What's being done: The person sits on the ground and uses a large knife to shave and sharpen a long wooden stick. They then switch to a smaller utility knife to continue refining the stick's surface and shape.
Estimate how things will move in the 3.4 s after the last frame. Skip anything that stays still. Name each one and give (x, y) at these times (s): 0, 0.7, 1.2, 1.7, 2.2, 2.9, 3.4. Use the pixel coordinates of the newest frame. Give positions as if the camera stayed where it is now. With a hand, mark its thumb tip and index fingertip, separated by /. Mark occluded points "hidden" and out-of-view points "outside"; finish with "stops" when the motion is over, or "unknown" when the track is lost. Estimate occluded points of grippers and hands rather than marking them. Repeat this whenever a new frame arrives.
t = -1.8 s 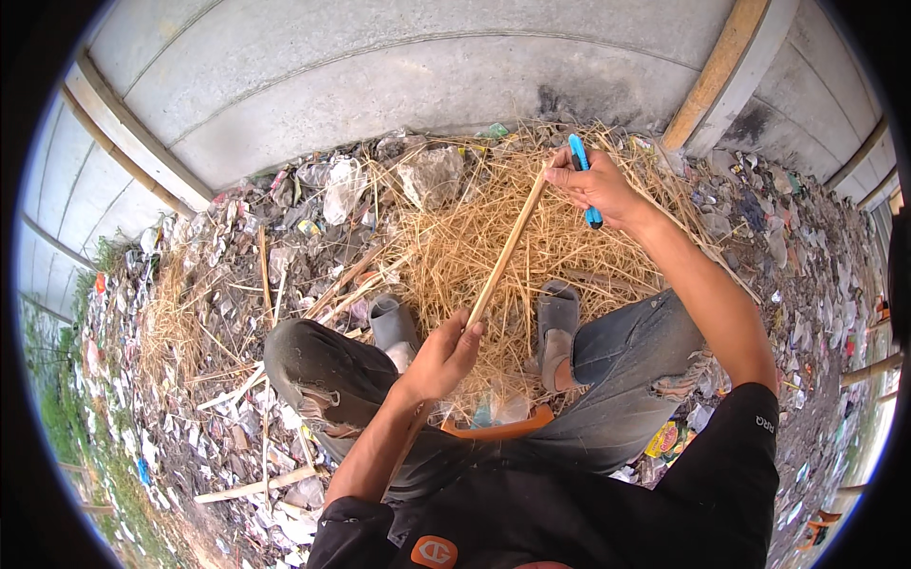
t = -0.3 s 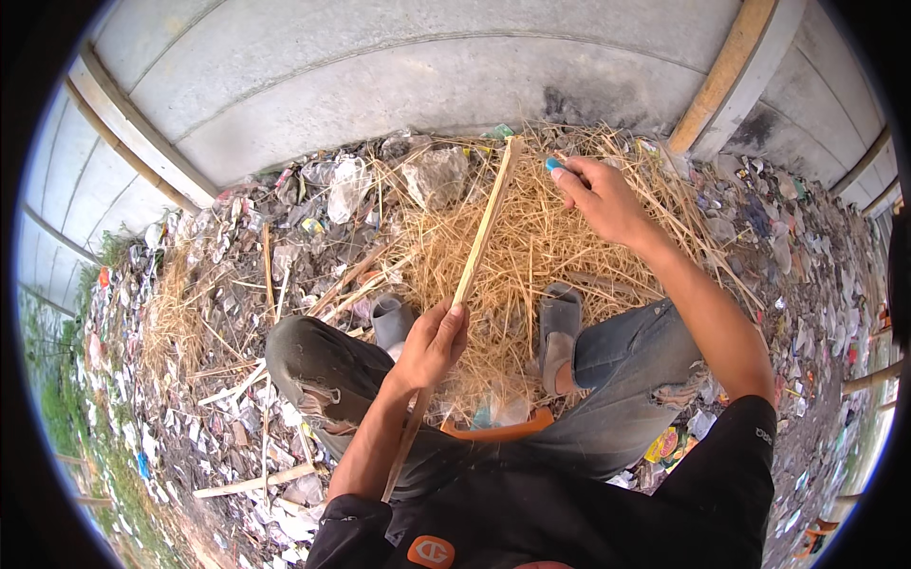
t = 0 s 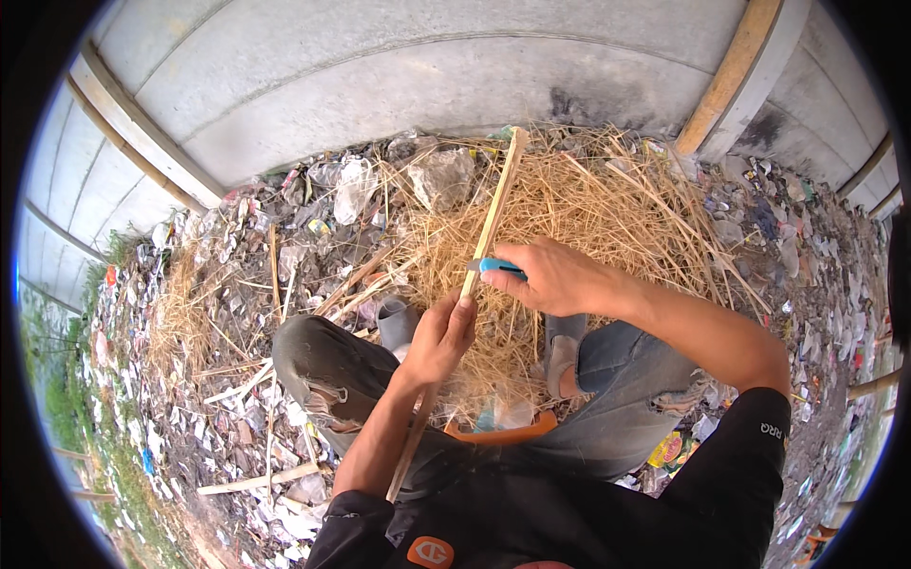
long wooden stick: (467, 290) (471, 320) (464, 296) (471, 306) (467, 309) (493, 320) (505, 323)
blue utility knife: (501, 266) (542, 209) (494, 263) (533, 205) (540, 228) (562, 210) (601, 192)
left hand: (466, 298)/(469, 321) (470, 330)/(462, 345) (468, 314)/(457, 321) (472, 323)/(461, 326) (467, 326)/(459, 330) (490, 341)/(481, 344) (499, 347)/(490, 346)
right hand: (489, 275)/(514, 276) (527, 211)/(558, 231) (487, 261)/(520, 270) (518, 211)/(550, 224) (523, 239)/(550, 232) (548, 216)/(553, 211) (567, 190)/(572, 196)

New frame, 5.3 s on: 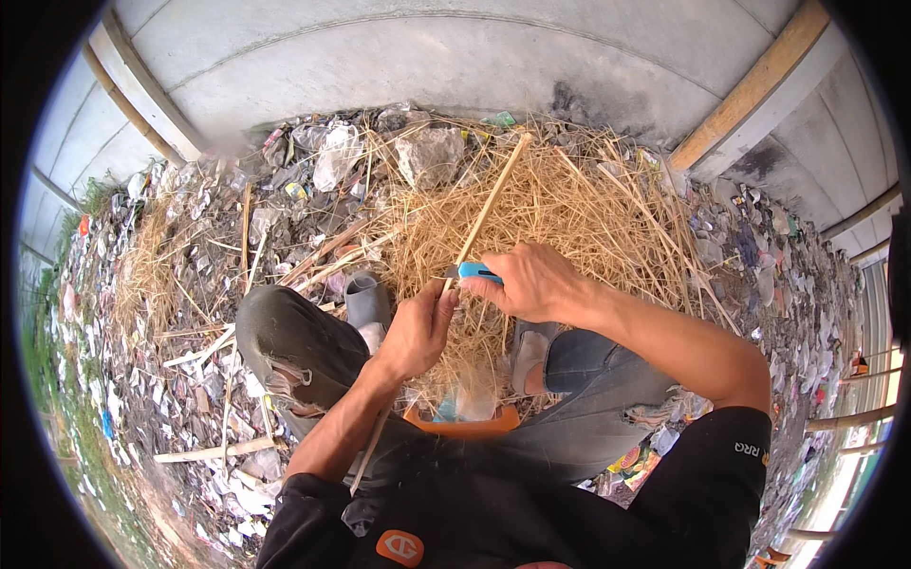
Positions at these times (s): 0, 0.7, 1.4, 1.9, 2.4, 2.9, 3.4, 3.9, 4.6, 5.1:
long wooden stick: (450, 283) (449, 303) (453, 305) (472, 314) (444, 290) (446, 283) (456, 290) (445, 295) (447, 300) (445, 293)
blue utility knife: (481, 272) (541, 191) (548, 188) (592, 161) (572, 164) (504, 211) (550, 175) (545, 185) (545, 182) (584, 162)
left hand: (454, 294)/(449, 303) (452, 316)/(443, 326) (457, 318)/(452, 328) (471, 331)/(458, 339) (446, 300)/(452, 318) (451, 298)/(451, 315) (459, 305)/(458, 319) (449, 309)/(451, 321) (451, 313)/(451, 321) (443, 304)/(446, 318)
right hand: (466, 285)/(506, 283) (522, 197)/(558, 214) (530, 197)/(535, 169) (565, 161)/(565, 165) (562, 169)/(575, 195) (489, 227)/(515, 241) (532, 179)/(552, 199) (523, 193)/(542, 188) (546, 183)/(542, 168) (563, 158)/(582, 162)

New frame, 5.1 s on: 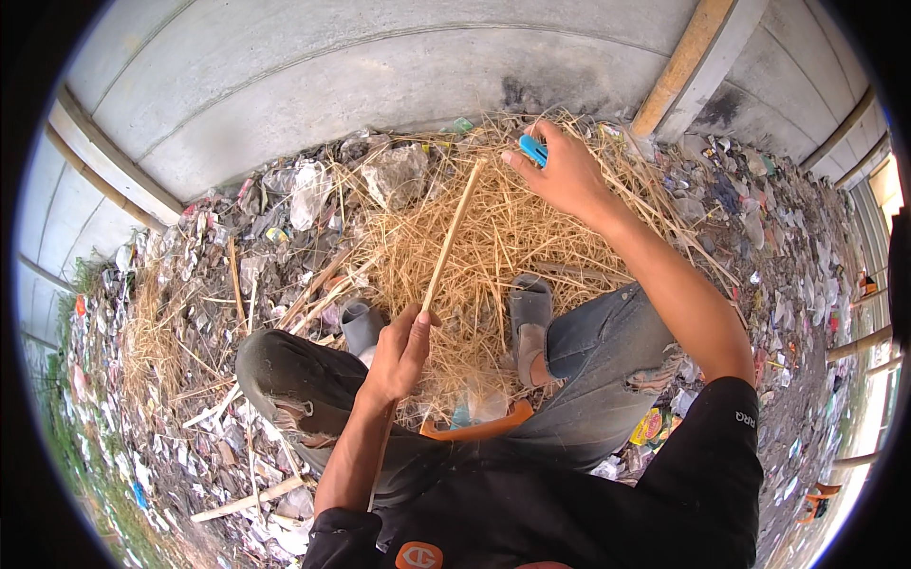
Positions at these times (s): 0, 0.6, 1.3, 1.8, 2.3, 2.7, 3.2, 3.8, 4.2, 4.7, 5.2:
long wooden stick: (427, 303) (426, 284) (441, 294) (380, 244) (415, 255) (427, 292) (415, 275) (432, 304) (420, 298) (426, 288) (425, 298)
blue utility knife: (534, 149) (454, 272) (513, 173) (500, 192) (444, 256) (480, 156) (445, 256) (558, 126) (518, 137) (448, 279) (482, 200)
left hand: (427, 314)/(433, 327) (431, 293)/(436, 299) (443, 304)/(445, 314) (383, 255)/(400, 264) (418, 271)/(424, 281) (425, 298)/(419, 310) (420, 288)/(412, 302) (435, 320)/(437, 332) (420, 310)/(432, 326) (424, 293)/(437, 311) (427, 311)/(438, 320)
right hand: (513, 150)/(533, 150) (444, 276)/(472, 278) (501, 177)/(514, 187) (487, 204)/(492, 197) (436, 260)/(484, 271) (464, 182)/(505, 212) (436, 268)/(481, 263) (546, 128)/(569, 160) (505, 146)/(525, 168) (442, 279)/(480, 280) (469, 214)/(500, 218)

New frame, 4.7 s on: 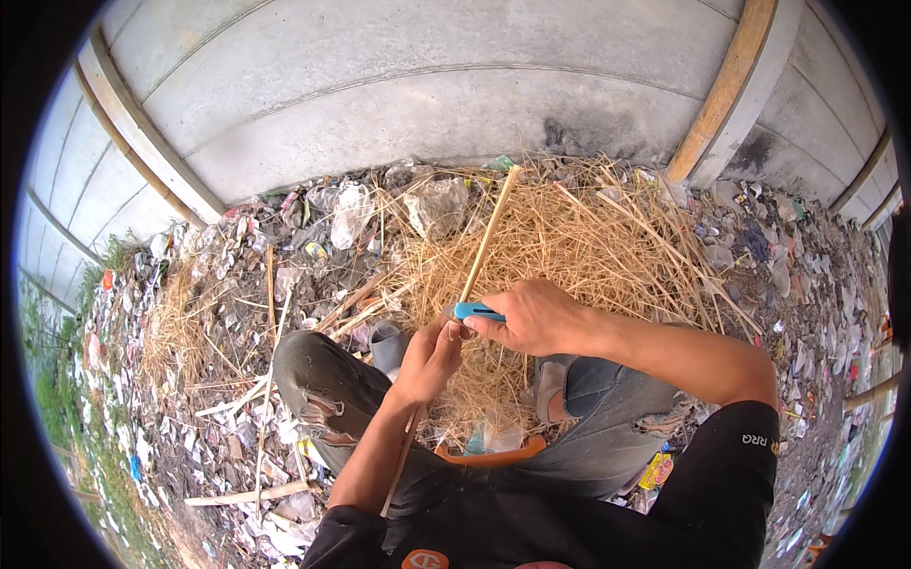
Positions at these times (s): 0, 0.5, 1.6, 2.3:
long wooden stick: (457, 319) (455, 328) (430, 312) (216, 203)
blue utility knife: (478, 312) (516, 241) (508, 278) (497, 268)
left hand: (455, 323)/(465, 341) (456, 339)/(465, 349) (439, 324)/(428, 309) (151, 256)/(184, 225)
right hand: (473, 311)/(508, 315) (503, 254)/(532, 259) (502, 295)/(529, 286) (477, 296)/(511, 294)

